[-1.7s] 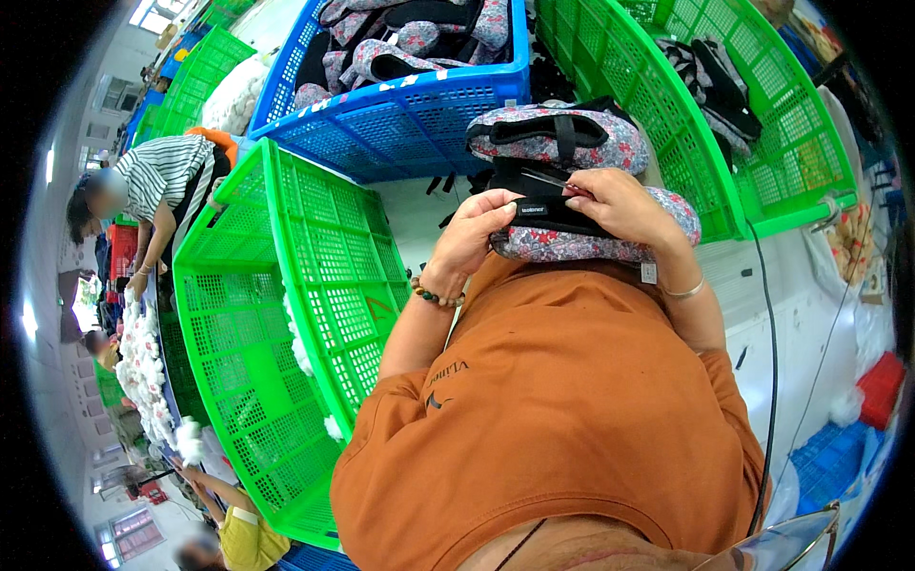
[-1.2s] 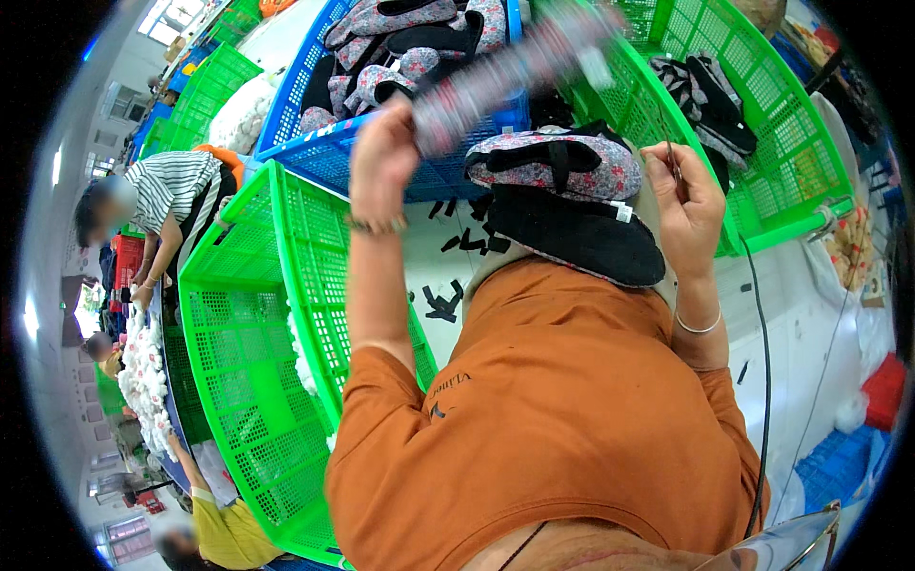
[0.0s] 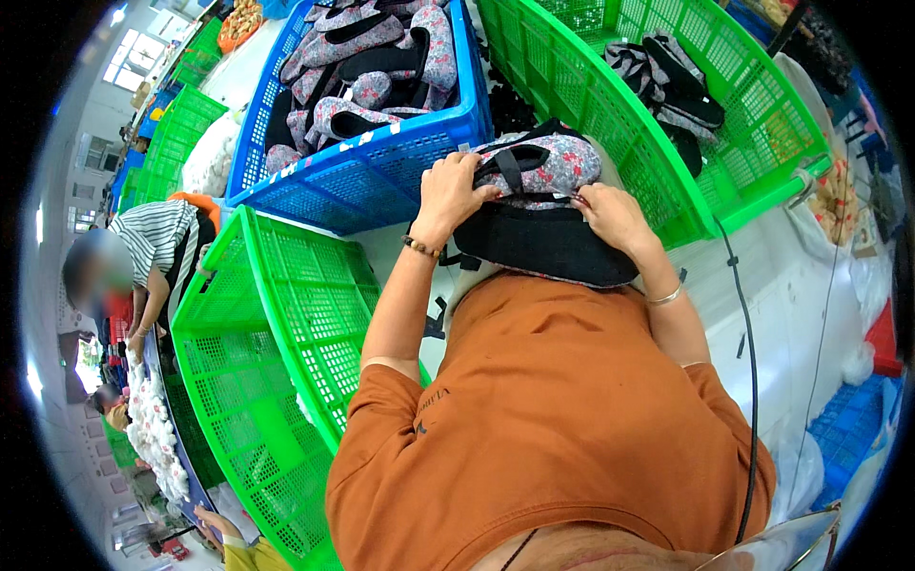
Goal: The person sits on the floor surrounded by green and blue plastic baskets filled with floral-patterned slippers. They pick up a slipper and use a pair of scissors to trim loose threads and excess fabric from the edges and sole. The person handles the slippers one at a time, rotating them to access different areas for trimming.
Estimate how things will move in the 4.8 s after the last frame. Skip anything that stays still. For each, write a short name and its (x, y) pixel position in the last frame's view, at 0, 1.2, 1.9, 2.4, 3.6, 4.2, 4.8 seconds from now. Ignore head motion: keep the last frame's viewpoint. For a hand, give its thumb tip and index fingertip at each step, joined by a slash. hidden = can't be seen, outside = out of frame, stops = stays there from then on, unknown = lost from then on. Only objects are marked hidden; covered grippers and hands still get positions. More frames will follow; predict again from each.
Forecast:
floral slipper with black sole: (532, 167) (518, 171) (512, 177) (522, 177) (554, 255) (496, 274) (498, 284)
small thread scissors: (576, 203) (580, 204) (581, 200) (565, 183) (602, 232) (562, 227) (584, 247)
left hand: (490, 191)/(480, 156) (445, 190)/(445, 184) (450, 203)/(453, 177) (488, 222)/(478, 208) (547, 247)/(536, 231) (523, 283)/(527, 274) (528, 256)/(531, 261)
right hand: (577, 200)/(587, 204) (583, 203)/(589, 204) (585, 198)/(590, 198) (565, 194)/(566, 186) (575, 254)/(573, 239) (544, 237)/(554, 226) (587, 265)/(600, 250)

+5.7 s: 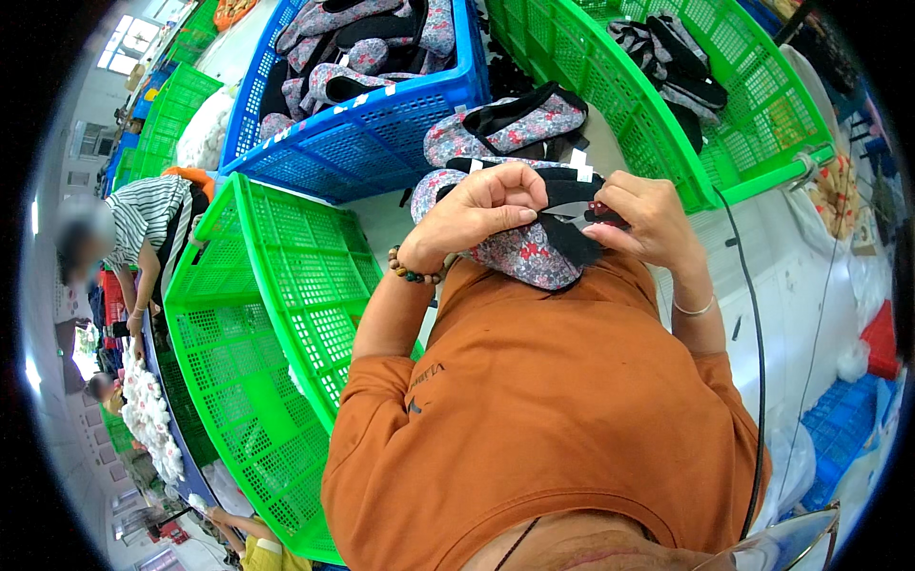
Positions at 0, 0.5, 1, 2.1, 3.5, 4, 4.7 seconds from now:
floral slipper with black sole: (503, 233) (500, 235) (494, 237) (490, 237) (489, 238) (489, 240) (477, 178)
small thread scissors: (586, 213) (576, 214) (565, 219) (588, 222) (561, 222) (591, 194) (554, 165)
left hand: (533, 220)/(542, 205) (540, 218)/(547, 195) (537, 220)/(545, 201) (526, 223)/(527, 203) (534, 217)/(534, 190) (538, 245)/(542, 204) (460, 217)/(447, 159)
right hand: (588, 234)/(607, 209) (577, 234)/(607, 210) (569, 241)/(604, 215) (587, 243)/(600, 222) (570, 233)/(602, 216) (586, 214)/(605, 202) (546, 184)/(529, 172)

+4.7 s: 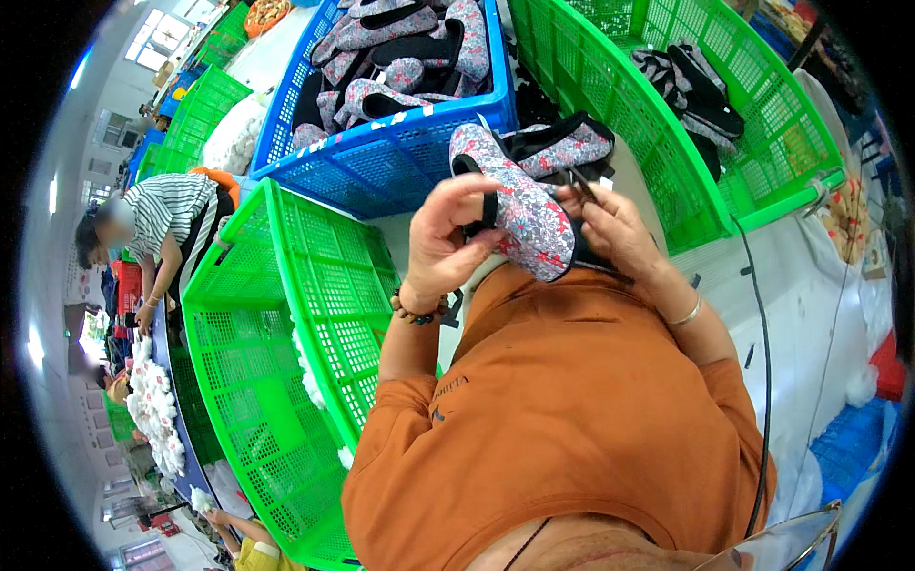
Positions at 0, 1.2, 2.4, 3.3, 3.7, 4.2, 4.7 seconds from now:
floral slipper with black sole: (515, 200) (502, 186) (499, 163) (488, 188) (489, 197) (489, 212) (504, 211)
small thread scissors: (585, 191) (595, 187) (526, 293) (569, 192) (574, 174) (598, 152) (652, 142)
left hand: (499, 235)/(491, 180) (493, 172)/(475, 169) (513, 190)/(520, 159) (464, 226)/(512, 182) (451, 245)/(504, 197) (441, 259)/(486, 210) (483, 239)/(507, 197)
right hand: (578, 208)/(561, 196) (570, 224)/(563, 210) (542, 285)/(520, 269) (567, 203)/(581, 196) (571, 189)/(586, 177) (586, 171)/(595, 160) (619, 160)/(615, 167)

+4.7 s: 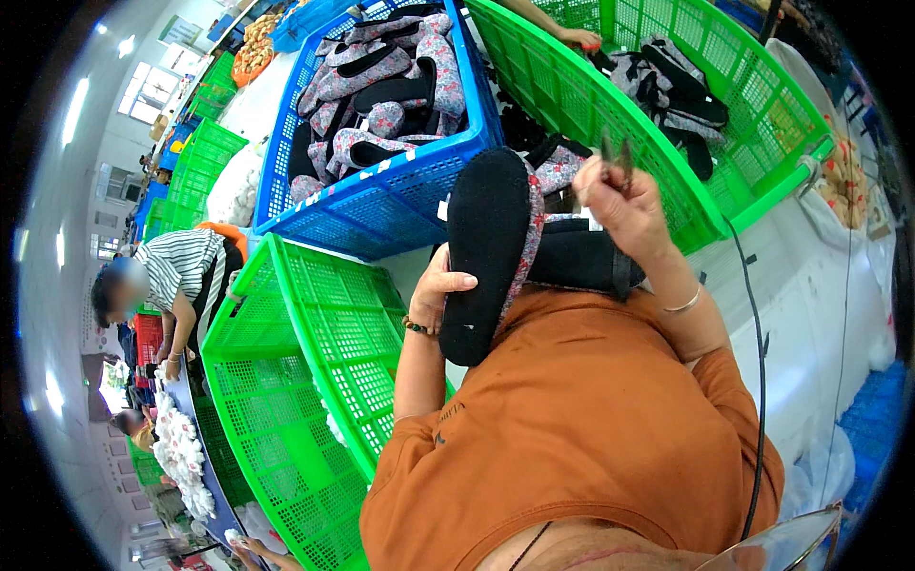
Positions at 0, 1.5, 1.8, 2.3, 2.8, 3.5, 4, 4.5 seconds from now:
floral slipper with black sole: (490, 250) (493, 250) (496, 253) (503, 252) (533, 254) (539, 256) (547, 238) (497, 219)
small thread scissors: (618, 164) (560, 193) (570, 194) (586, 171) (551, 218) (553, 246) (571, 283) (549, 204)
left hand: (472, 281)/(493, 235) (477, 284)/(493, 238) (486, 290)/(493, 248) (490, 288)/(498, 246) (513, 295)/(512, 280) (499, 281)/(485, 285) (485, 259)/(486, 254) (465, 210)/(470, 201)
right hand: (587, 189)/(585, 196) (557, 209)/(585, 200) (566, 207)/(593, 199) (585, 181)/(612, 191) (546, 234)/(559, 235) (549, 259)/(558, 251) (565, 272)/(569, 271) (527, 233)/(534, 200)

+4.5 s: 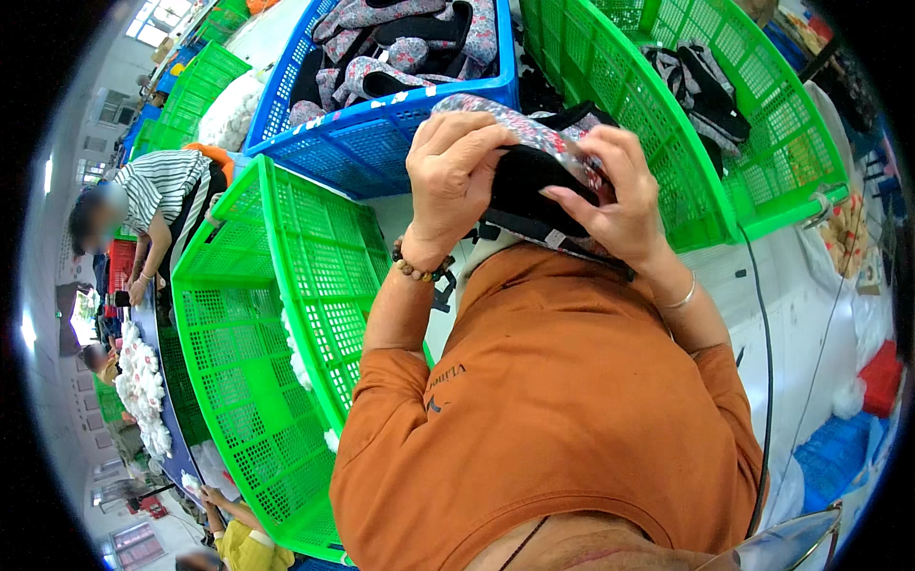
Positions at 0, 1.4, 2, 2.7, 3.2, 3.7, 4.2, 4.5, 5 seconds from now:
floral slipper with black sole: (532, 164) (566, 199) (570, 200) (570, 205) (566, 209) (555, 164) (515, 191) (517, 188) (525, 190)
small thread scissors: (590, 161) (588, 173) (582, 178) (564, 135) (577, 155) (559, 101) (570, 137) (574, 129) (575, 138)
left hand: (498, 148)/(508, 139) (522, 180)/(506, 164) (519, 177)/(514, 154) (509, 171)/(515, 169) (503, 170)/(509, 170) (510, 124)/(502, 87) (507, 145)/(506, 132) (505, 119)/(515, 135) (521, 117)/(544, 116)
right hand: (559, 186)/(577, 153) (589, 187)/(608, 177) (571, 183)/(588, 145) (556, 154)/(568, 170) (558, 173)/(574, 153) (539, 103)/(553, 95) (548, 144)/(552, 133) (546, 136)/(560, 142) (555, 148)/(580, 135)

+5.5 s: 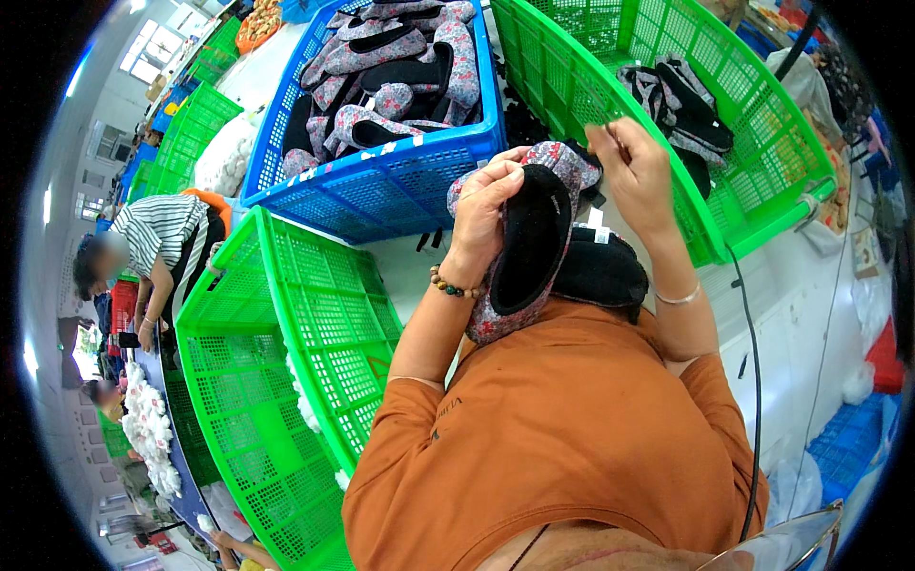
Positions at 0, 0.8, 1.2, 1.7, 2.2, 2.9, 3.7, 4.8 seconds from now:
floral slipper with black sole: (526, 243) (550, 250) (554, 252) (555, 255) (558, 257) (559, 256) (559, 257) (528, 247)
small thread scissors: (615, 140) (606, 186) (600, 194) (607, 193) (607, 196) (614, 200) (610, 195) (599, 181)
left hand: (520, 172)/(532, 180) (562, 200)/(568, 186) (567, 204)/(570, 191) (566, 205)/(566, 196) (573, 207)/(581, 204) (569, 200)/(575, 196) (571, 202)/(577, 192) (546, 174)/(552, 182)
right hand: (583, 138)/(601, 145) (602, 208)/(635, 196) (596, 212)/(629, 204) (607, 212)/(644, 201) (615, 214)/(645, 200) (620, 219)/(651, 210) (608, 207)/(640, 210) (574, 213)/(564, 205)

